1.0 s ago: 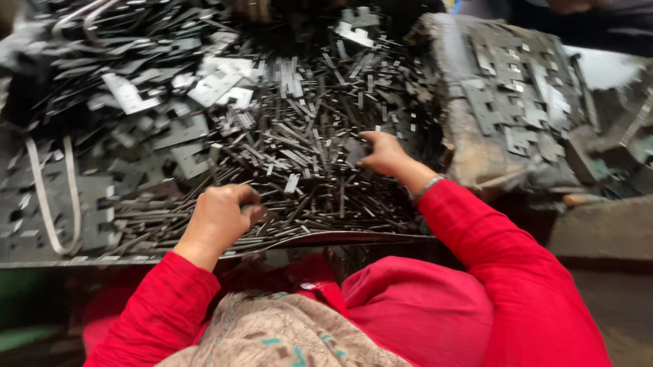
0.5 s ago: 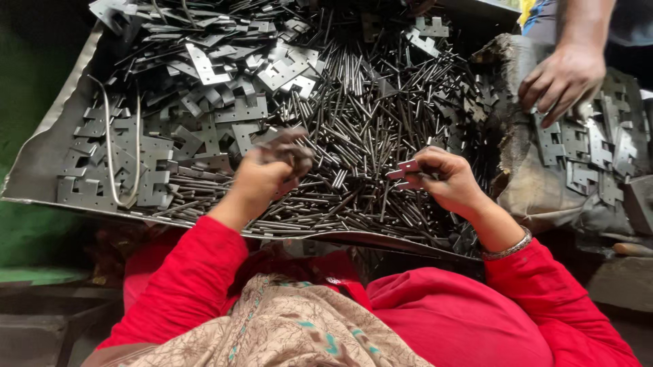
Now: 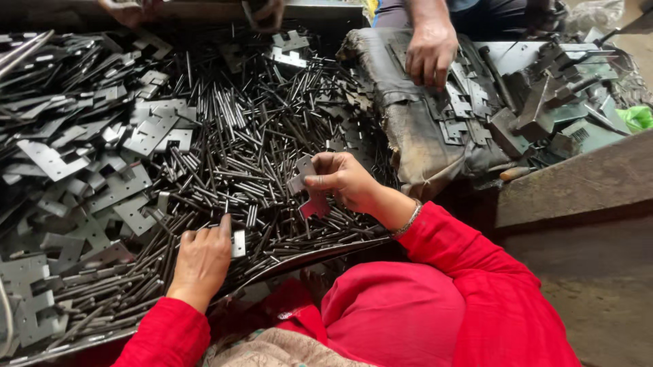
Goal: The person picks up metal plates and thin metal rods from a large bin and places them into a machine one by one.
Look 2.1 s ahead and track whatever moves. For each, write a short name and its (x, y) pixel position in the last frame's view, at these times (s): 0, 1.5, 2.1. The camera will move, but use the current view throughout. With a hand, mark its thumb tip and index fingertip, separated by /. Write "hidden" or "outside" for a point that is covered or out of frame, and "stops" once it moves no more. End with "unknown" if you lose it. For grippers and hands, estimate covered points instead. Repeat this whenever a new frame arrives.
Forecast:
left hand: (219, 242)/(225, 216) (177, 205)/(172, 190) (79, 275)/(46, 263)
right hand: (308, 182)/(305, 177) (437, 115)/(441, 89) (327, 182)/(321, 164)

